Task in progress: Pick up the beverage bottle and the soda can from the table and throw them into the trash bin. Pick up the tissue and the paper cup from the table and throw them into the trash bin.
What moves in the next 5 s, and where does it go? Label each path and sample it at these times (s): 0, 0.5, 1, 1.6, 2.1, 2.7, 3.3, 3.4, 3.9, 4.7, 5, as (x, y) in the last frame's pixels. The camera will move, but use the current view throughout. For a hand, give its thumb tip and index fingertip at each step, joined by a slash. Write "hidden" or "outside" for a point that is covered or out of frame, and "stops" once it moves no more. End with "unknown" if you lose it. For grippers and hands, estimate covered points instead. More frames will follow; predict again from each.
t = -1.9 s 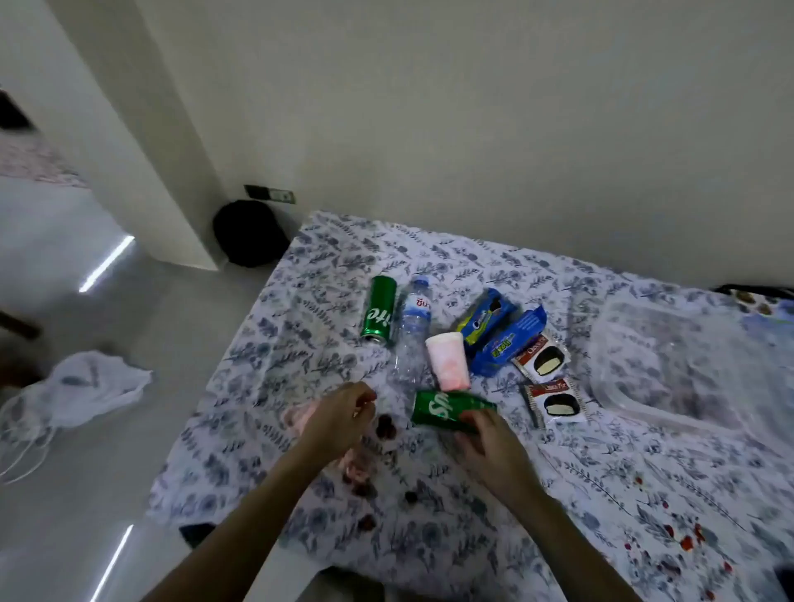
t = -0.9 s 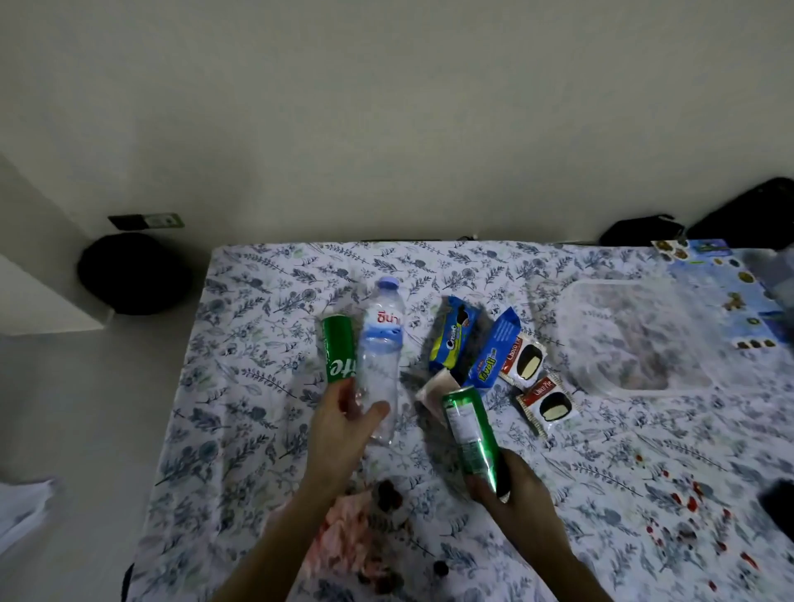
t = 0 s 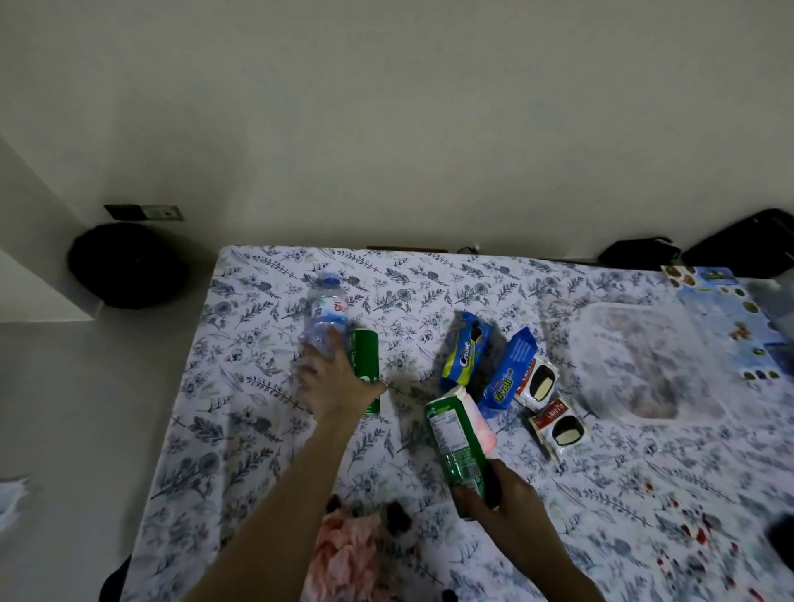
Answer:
green Sprite can: (365, 367) (380, 441) (353, 454) outside outside outside hidden hidden hidden hidden hidden
green Sprite can: (459, 453) (441, 454) (438, 442) outside outside outside hidden hidden hidden hidden hidden
clear plastic water bottle: (326, 323) (357, 377) (335, 396) outside outside outside hidden hidden hidden hidden hidden
left hand: (393, 388)/(332, 331) (396, 468)/(356, 382) (381, 473)/(320, 410) outside outside outside outside outside outside (312, 568)/(296, 554) (377, 564)/(319, 503)
right hand: (456, 487)/(470, 480) (440, 488)/(447, 453) (432, 479)/(432, 447) outside outside outside outside outside outside (446, 585)/(448, 558) (466, 570)/(464, 547)

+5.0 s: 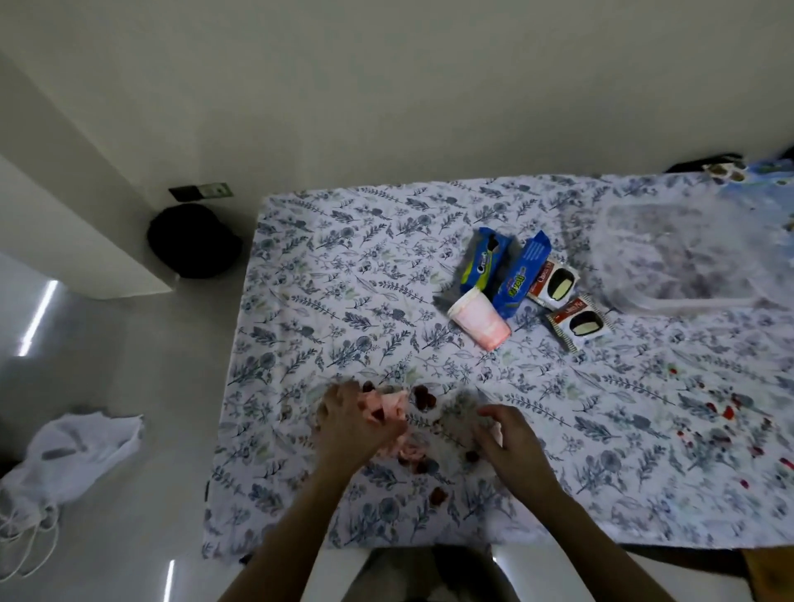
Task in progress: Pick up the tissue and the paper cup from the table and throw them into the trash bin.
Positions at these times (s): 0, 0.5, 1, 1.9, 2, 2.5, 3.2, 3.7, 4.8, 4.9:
crumpled pink tissue: (382, 417) (375, 403) (360, 416) (373, 388) (378, 392) (396, 412) (160, 472) (157, 518) hidden hidden
pink paper cup: (479, 319) (479, 319) (461, 321) (467, 362) (463, 363) (473, 367) (199, 427) (186, 487) hidden hidden
left hand: (404, 422)/(355, 382) (356, 380)/(359, 366) (359, 420)/(342, 396) (367, 380)/(372, 378) (376, 386)/(380, 385) (390, 407)/(384, 389) (129, 474)/(132, 467) (132, 509)/(142, 514) (269, 369)/(275, 368) (330, 350)/(338, 353)
right hand: (479, 424)/(479, 410) (468, 372)/(472, 356) (456, 342)/(471, 294) (471, 380)/(488, 338) (464, 384)/(483, 340) (473, 387)/(494, 340) (156, 459)/(188, 407) (150, 504)/(179, 467) (322, 378)/(323, 363) (389, 363)/(390, 350)

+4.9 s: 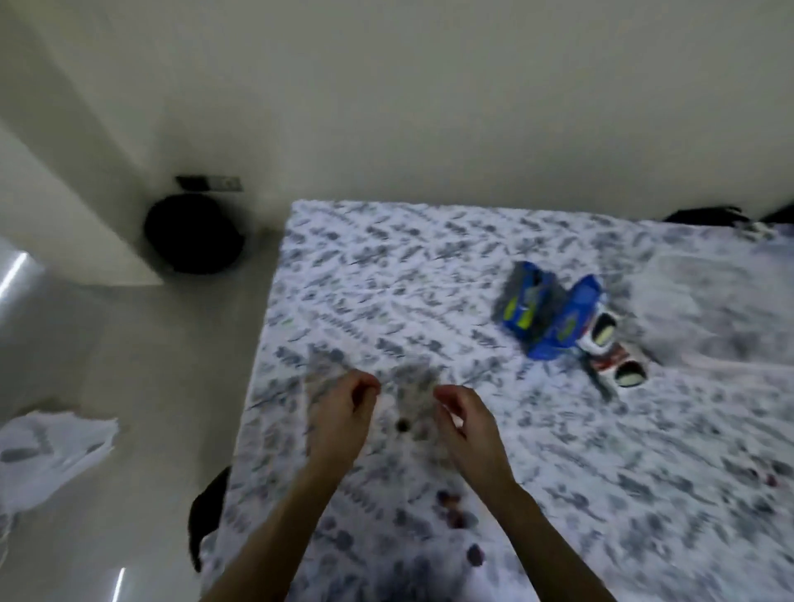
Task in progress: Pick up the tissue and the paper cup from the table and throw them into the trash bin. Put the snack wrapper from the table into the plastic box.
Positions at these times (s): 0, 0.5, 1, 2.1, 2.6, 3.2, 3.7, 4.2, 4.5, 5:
blue and yellow cookie packet: (527, 298) (527, 298) (529, 295) (743, 303) (703, 300) (725, 295) stops
blue cookie packet: (566, 318) (566, 318) (573, 304) (757, 308) (721, 312) (731, 312) stops
Choco Pie packet: (599, 329) (599, 329) (599, 329) (599, 329) (599, 329) (595, 323) (612, 315) (728, 296) (698, 307) (707, 311)
Choco Pie packet: (620, 369) (620, 369) (620, 369) (620, 369) (620, 369) (609, 377) (678, 356) (733, 318) (722, 325) (777, 324)
left hand: (373, 388)/(382, 393) (523, 335)/(521, 325) (530, 325)/(523, 291) (738, 298)/(731, 288) (702, 345)/(689, 348) (610, 343)/(592, 317) (625, 319)/(605, 300) (736, 306)/(710, 284) (703, 322)/(682, 313) (694, 305)/(672, 279)
right hand: (437, 409)/(436, 392) (619, 373)/(615, 361) (551, 328)/(587, 293) (747, 322)/(779, 305) (719, 346)/(711, 326) (626, 423)/(612, 368) (694, 351)/(673, 349) (769, 337)/(755, 315) (747, 327)/(727, 340) (792, 344)/outside

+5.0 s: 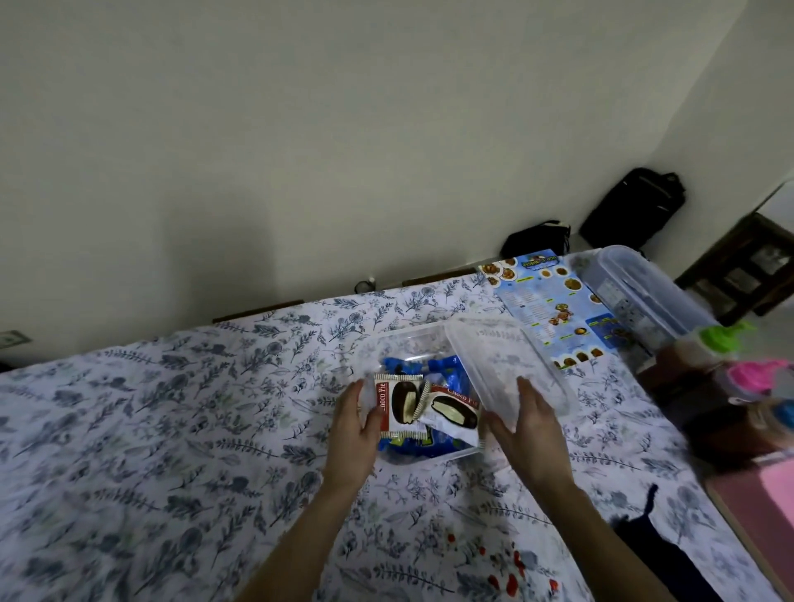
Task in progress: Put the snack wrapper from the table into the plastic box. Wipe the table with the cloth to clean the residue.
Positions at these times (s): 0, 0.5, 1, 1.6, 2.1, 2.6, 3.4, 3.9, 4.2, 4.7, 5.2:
clear plastic box lid: (509, 369) (437, 377) (445, 369) (424, 357) (426, 387) (428, 387) (435, 355) (448, 337) stops
dark navy cloth: (661, 561) (661, 561) (661, 561) (661, 561) (661, 561) (661, 561) (661, 561) (661, 561) (660, 578) (610, 572) outside
left hand: (377, 406)/(361, 377) (365, 399)/(365, 391) (403, 413)/(377, 388) (407, 379)/(396, 390) (380, 412)/(355, 391) (403, 402)/(365, 362) (445, 383)/(416, 352) (493, 423)/(487, 401) (523, 510)/(521, 499) (466, 525)/(467, 510) outside
right hand: (488, 416)/(515, 383) (390, 466)/(400, 419) (449, 434)/(462, 396) (446, 411)/(452, 381) (465, 399)/(492, 369) (469, 399)/(491, 372) (484, 391)/(495, 359) (543, 437)/(555, 397) outside/(662, 554) (601, 593)/(600, 542) outside/(282, 564)

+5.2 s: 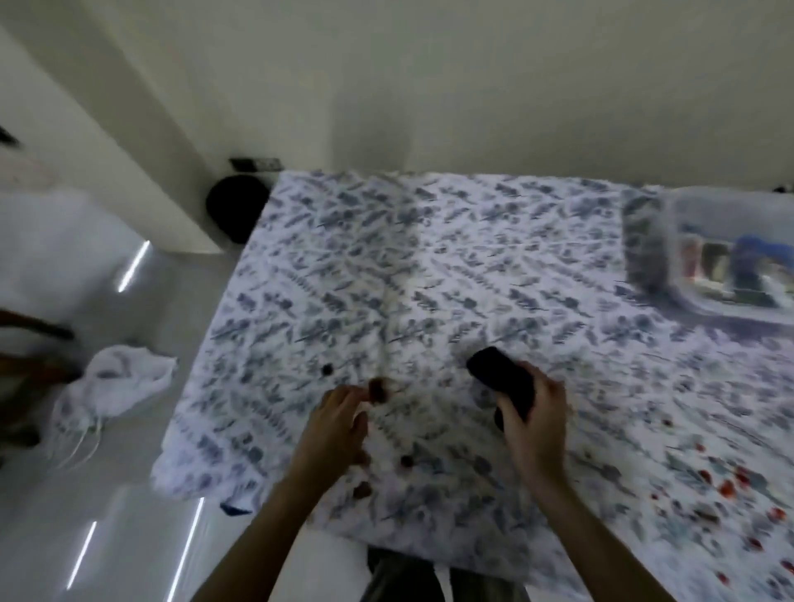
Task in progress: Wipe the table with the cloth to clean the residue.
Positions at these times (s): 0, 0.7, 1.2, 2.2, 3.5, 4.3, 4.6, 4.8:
dark navy cloth: (504, 380) (457, 436) (362, 389) (325, 345) (328, 434) (149, 380) (129, 387) (158, 384)
dark red food scraps: (372, 434) (372, 434) (370, 435) (335, 431) (347, 436) (201, 400) (147, 428) (240, 431)
left hand: (366, 411)/(368, 399) (255, 421)/(249, 393) (255, 420)/(250, 391) (228, 413)/(219, 403) (207, 426)/(207, 396) (182, 470)/(186, 441) (183, 472)/(186, 443) (187, 473)/(191, 444)
right hand: (498, 389)/(517, 364) (448, 464)/(499, 440) (360, 408)/(406, 388) (363, 363)/(363, 337) (340, 448)/(393, 429) (182, 400)/(210, 362) (172, 404)/(181, 368) (212, 398)/(213, 364)

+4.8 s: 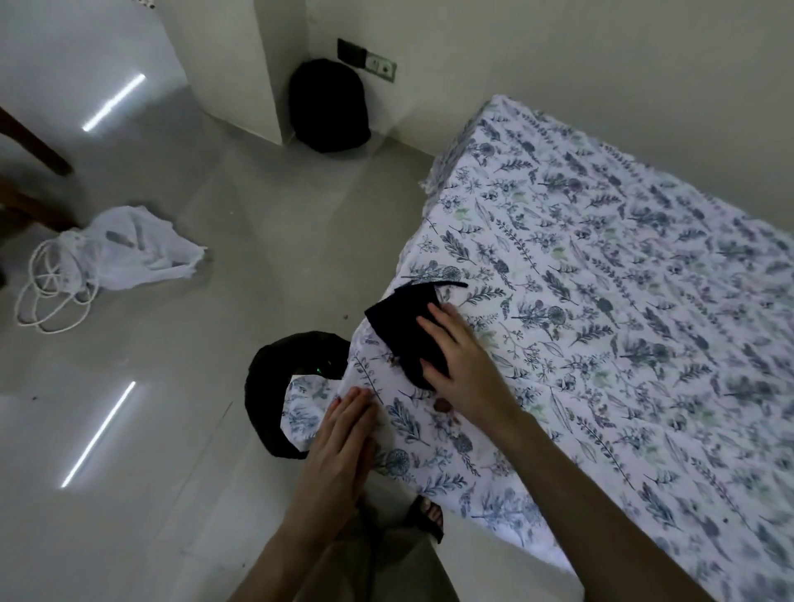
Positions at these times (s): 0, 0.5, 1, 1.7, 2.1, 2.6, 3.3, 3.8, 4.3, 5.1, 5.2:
dark navy cloth: (412, 329) (537, 391) (479, 386) (430, 368) (385, 387) (418, 381) (613, 475) (742, 522) outside outside outside
dark red food scraps: (443, 406) (443, 406) (431, 400) (348, 383) (341, 385) hidden hidden hidden hidden hidden hidden
left hand: (376, 440)/(373, 402) (372, 444)/(370, 403) (371, 444)/(372, 403) (344, 463)/(352, 425) (323, 468)/(341, 426) (351, 437)/(360, 410) (556, 440)/(560, 422) (715, 479)/(714, 461) outside/(789, 468) (791, 492)/(779, 459) (789, 491)/(778, 458)
right hand: (420, 356)/(422, 313) (573, 432)/(572, 390) (449, 423)/(481, 401) (437, 414)/(445, 357) (369, 424)/(375, 379) (437, 425)/(440, 379) (577, 513)/(602, 462) (733, 572)/(728, 524) outside outside outside

